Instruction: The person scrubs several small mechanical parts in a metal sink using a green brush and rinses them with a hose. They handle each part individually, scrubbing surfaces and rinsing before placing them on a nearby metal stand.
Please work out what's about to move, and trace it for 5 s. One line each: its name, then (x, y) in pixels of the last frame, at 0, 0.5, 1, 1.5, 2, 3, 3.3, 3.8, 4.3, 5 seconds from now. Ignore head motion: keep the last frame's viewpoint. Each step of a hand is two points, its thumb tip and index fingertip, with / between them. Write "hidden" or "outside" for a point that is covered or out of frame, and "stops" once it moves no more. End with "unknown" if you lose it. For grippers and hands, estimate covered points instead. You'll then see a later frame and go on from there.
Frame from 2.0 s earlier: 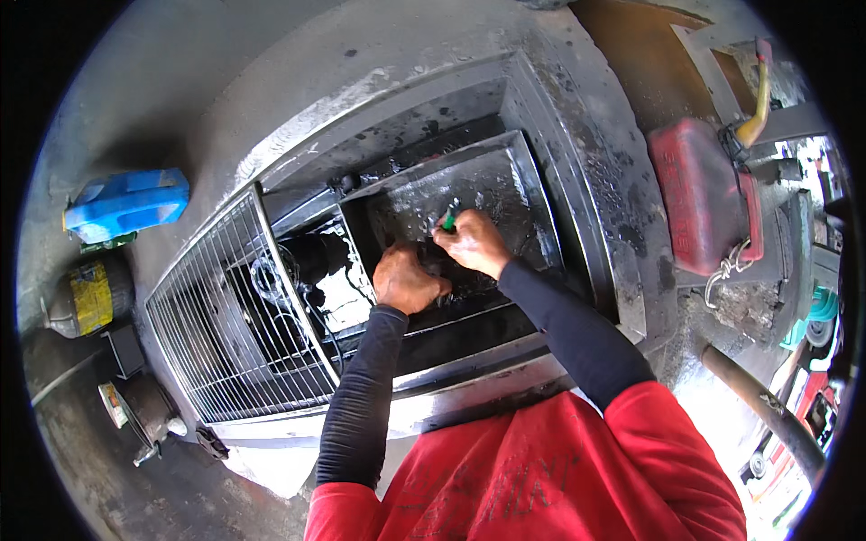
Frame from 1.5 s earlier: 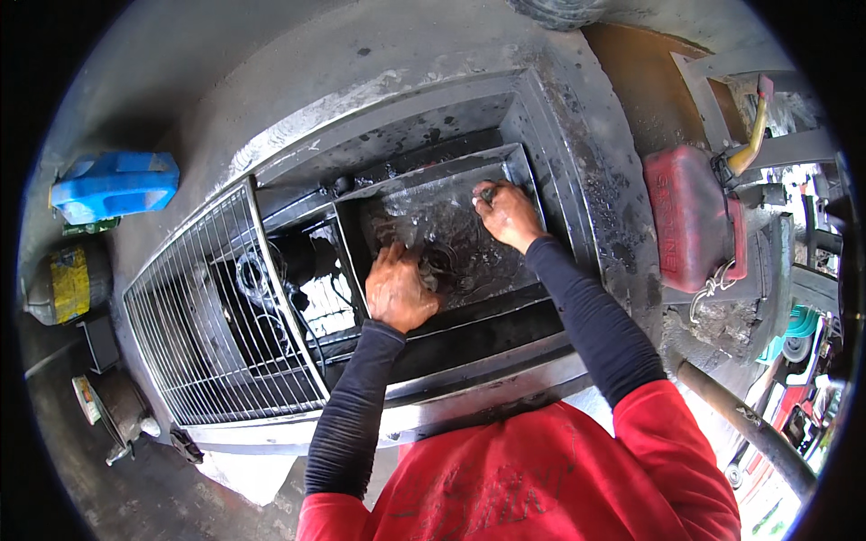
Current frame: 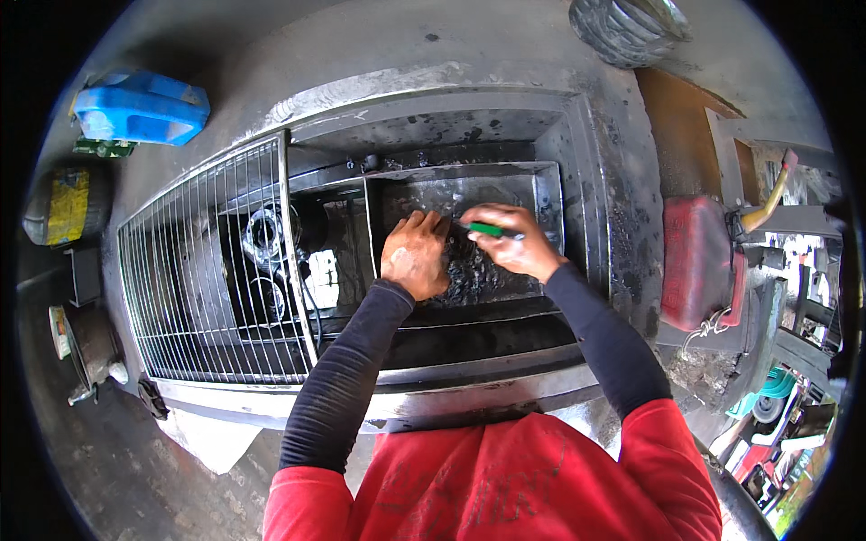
green-handled brush: (484, 230) (483, 245) (505, 241) (491, 251) (494, 240) (469, 241) (492, 216) (513, 214) (459, 240) (495, 232)
silver metal motor housing: (452, 246) (456, 245) (455, 246) (460, 262) (446, 263) (427, 258) (439, 252) (401, 260) (408, 261) (426, 264)
left hand: (438, 273)/(443, 227) (439, 280)/(446, 236) (436, 273)/(444, 228) (442, 288)/(454, 247) (429, 288)/(444, 237) (412, 285)/(426, 251) (418, 278)/(426, 242) (418, 261)/(395, 241) (424, 258)/(414, 256) (412, 239)/(417, 246)
right hand: (480, 240)/(474, 226) (483, 252)/(473, 236) (484, 254)/(485, 246) (478, 242)/(475, 250) (474, 241)/(476, 246) (444, 259)/(454, 263) (477, 236)/(481, 234) (492, 217)/(495, 213) (454, 233)/(450, 242) (492, 232)/(496, 228)

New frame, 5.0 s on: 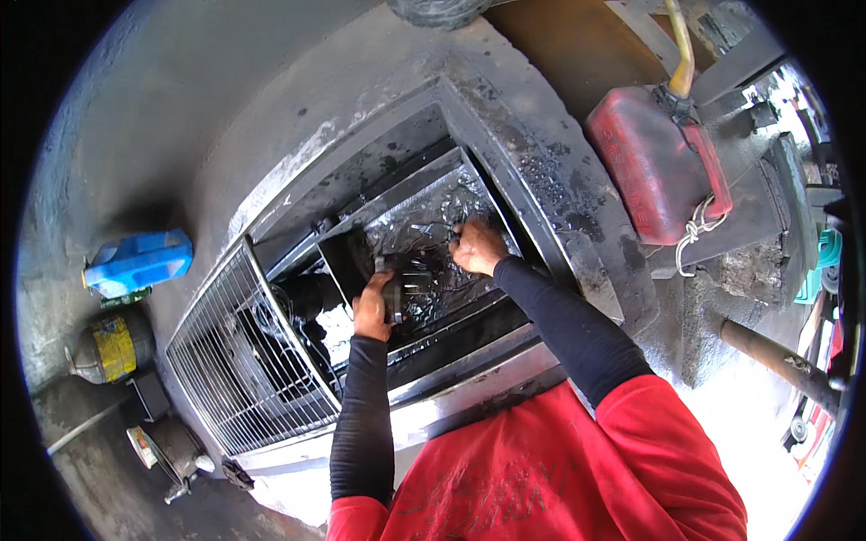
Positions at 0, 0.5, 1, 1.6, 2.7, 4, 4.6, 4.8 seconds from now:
green-handled brush: (457, 233) (449, 232) (425, 246) (441, 225) (440, 246) (458, 235) (468, 224) (468, 224)
silver metal motor housing: (406, 288) (386, 278) (345, 298) (354, 300) (367, 296) (374, 296) (407, 248) (388, 268)
left hand: (382, 273)/(392, 276) (356, 276)/(374, 269) (319, 299)/(338, 283) (344, 318)/(333, 295) (368, 330)/(340, 291) (412, 315)/(387, 275) (424, 321)/(334, 289) (443, 306)/(367, 277)
right hand: (453, 234)/(457, 228) (446, 230)/(453, 229) (399, 239)/(407, 245) (409, 247)/(411, 253) (416, 258)/(418, 263) (437, 244)/(437, 240) (437, 210)/(409, 217) (439, 219)/(418, 220)

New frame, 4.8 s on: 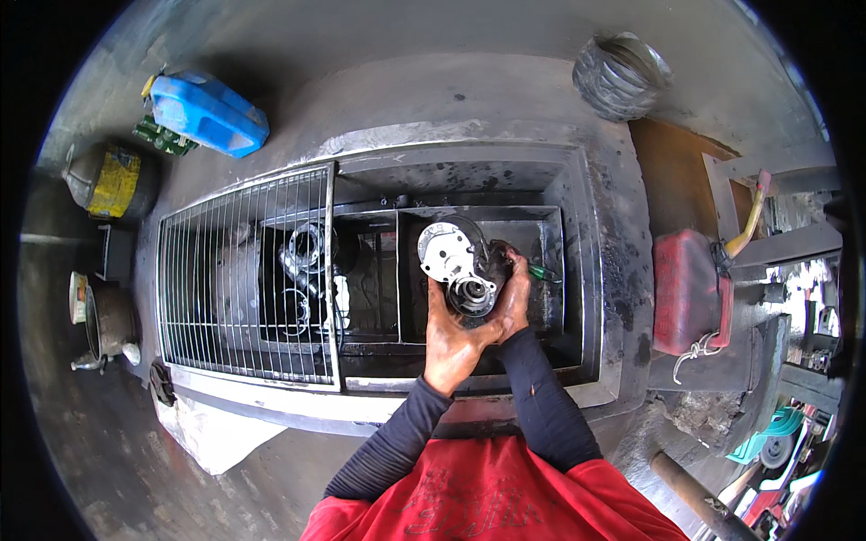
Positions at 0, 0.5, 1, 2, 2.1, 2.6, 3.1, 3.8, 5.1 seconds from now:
green-handled brush: (537, 273) (515, 276) (525, 274) (519, 273) (493, 265) (493, 265) (493, 265) (493, 265) hidden
silver metal motor housing: (457, 268) (444, 258) (448, 268) (453, 257) (457, 264) (487, 249) (467, 259) (462, 256) (464, 270)
small red spout cap: hidden hidden hidden (762, 182) (762, 182) (758, 175) (754, 168) (752, 169) (758, 124)
left hand: (504, 322)/(446, 265) (470, 299)/(424, 266) (449, 311)/(421, 267) (452, 277)/(440, 248) (446, 270)/(445, 252) (462, 244)/(468, 237) (436, 253)/(443, 251) (432, 253)/(439, 250) (424, 269)/(459, 248)
right hand: (512, 252)/(494, 243) (503, 275)/(515, 282) (516, 280)/(518, 273) (531, 276)/(548, 270) (600, 279)/(610, 267) (757, 179)/(772, 169) (748, 164)/(754, 159) (750, 162)/(746, 165) (750, 131)/(751, 114)

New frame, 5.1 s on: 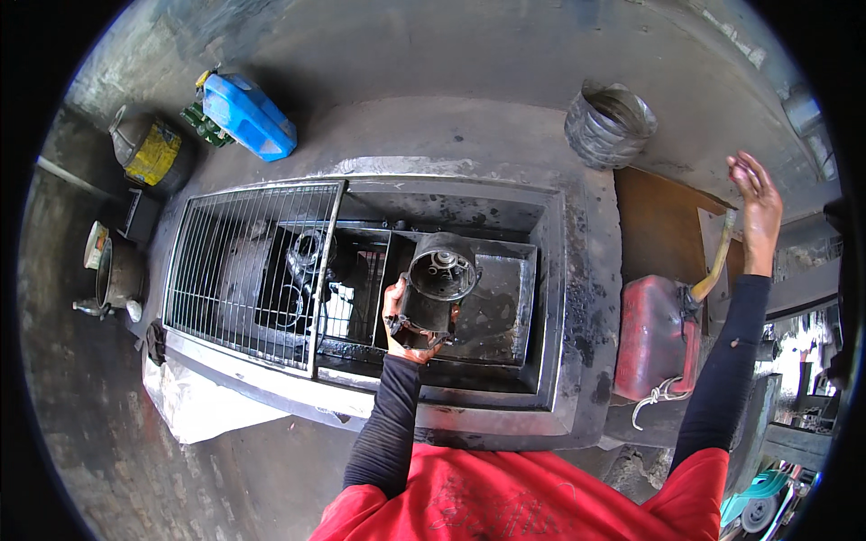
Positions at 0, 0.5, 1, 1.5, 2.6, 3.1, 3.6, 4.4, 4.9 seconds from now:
silver metal motor housing: (433, 287) (438, 278) (450, 261) (457, 269) (484, 285) (489, 286) (456, 269) (436, 252) (384, 211)
red fuel can with yellow spout: (656, 339) (656, 339) (656, 337) (696, 364) (672, 339) (687, 321) (643, 366) (674, 346) (667, 327)
small red spout cap: (733, 164) (596, 234) stops
left hand: (399, 279)/(432, 267) (404, 278)/(439, 270) (415, 265)/(438, 262) (437, 261)/(450, 259) (496, 297)/(472, 270) (494, 290)/(480, 279) (441, 260)/(448, 264) (440, 279)/(416, 235) (407, 250)/(361, 220)
right hand: (726, 172)/(730, 156) (609, 248)/(623, 227) (685, 355)/(707, 335) (710, 347)/(691, 324) (618, 316)/(620, 310) (619, 308)/(616, 293) (652, 316)/(633, 297) (713, 357)/(726, 336) (709, 335)/(721, 323)

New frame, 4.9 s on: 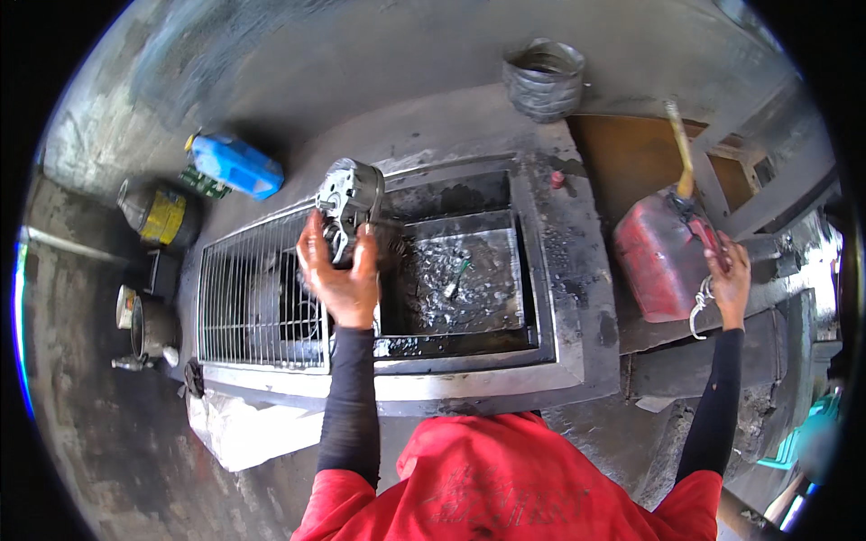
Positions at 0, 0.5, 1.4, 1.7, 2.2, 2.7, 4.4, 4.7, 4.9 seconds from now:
green-handled brush: (459, 275) (459, 275) (459, 275) hidden hidden hidden (478, 291) (452, 254) (470, 251)
silver metal motor housing: (348, 206) (310, 269) hidden hidden hidden hidden (259, 313) stops
cylindrical metal part with shaft: hidden hidden (788, 264) (788, 264) (787, 261) (799, 289) (410, 283) (430, 287) (433, 289)
left hand: (376, 233)/(331, 217) (320, 295)/(282, 262) (317, 272)/(276, 266) (433, 235)/(392, 224) (461, 249)/(432, 235) (460, 238)/(442, 233) (434, 309)/(411, 272) (452, 307)/(435, 277) (449, 313)/(430, 273)
right hand: (713, 252)/(723, 236) (751, 340)/(757, 327) (700, 429)/(702, 428) (743, 359)/(747, 361) (772, 258)/(788, 275) (780, 287)/(798, 289) (472, 285)/(485, 280) (434, 271)/(441, 274) (454, 252)/(458, 258)

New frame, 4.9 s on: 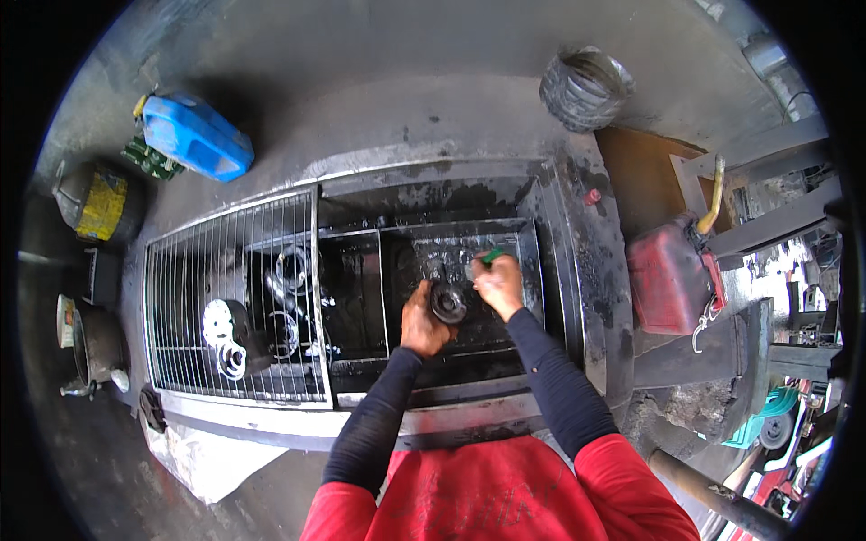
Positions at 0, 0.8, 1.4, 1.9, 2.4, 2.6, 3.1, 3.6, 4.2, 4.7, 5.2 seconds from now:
green-handled brush: (487, 260) (461, 283) (486, 269) (485, 273) (465, 290) (480, 282) (484, 270) (459, 280) (467, 275) (451, 272) (470, 257)
cylindrical metal part with shaft: (448, 303) (442, 296) (420, 286) (424, 294) (423, 292) (442, 293) (435, 295) (430, 303) (439, 308) (436, 308) (447, 298)
left hand: (458, 326)/(436, 280) (450, 317)/(433, 279) (442, 306)/(404, 280) (446, 311)/(404, 269) (433, 316)/(420, 282) (444, 312)/(431, 284) (433, 319)/(401, 273) (440, 334)/(420, 301) (442, 334)/(428, 298) (445, 323)/(433, 302) (449, 323)/(435, 287)
right hand: (471, 261)/(472, 267) (444, 288)/(445, 289) (459, 278)/(461, 284) (484, 269)/(494, 261) (464, 298)/(461, 299) (474, 283)/(471, 278) (476, 267)/(483, 263) (445, 287)/(445, 294) (447, 286)/(451, 295) (441, 286)/(445, 293) (454, 270)/(461, 279)

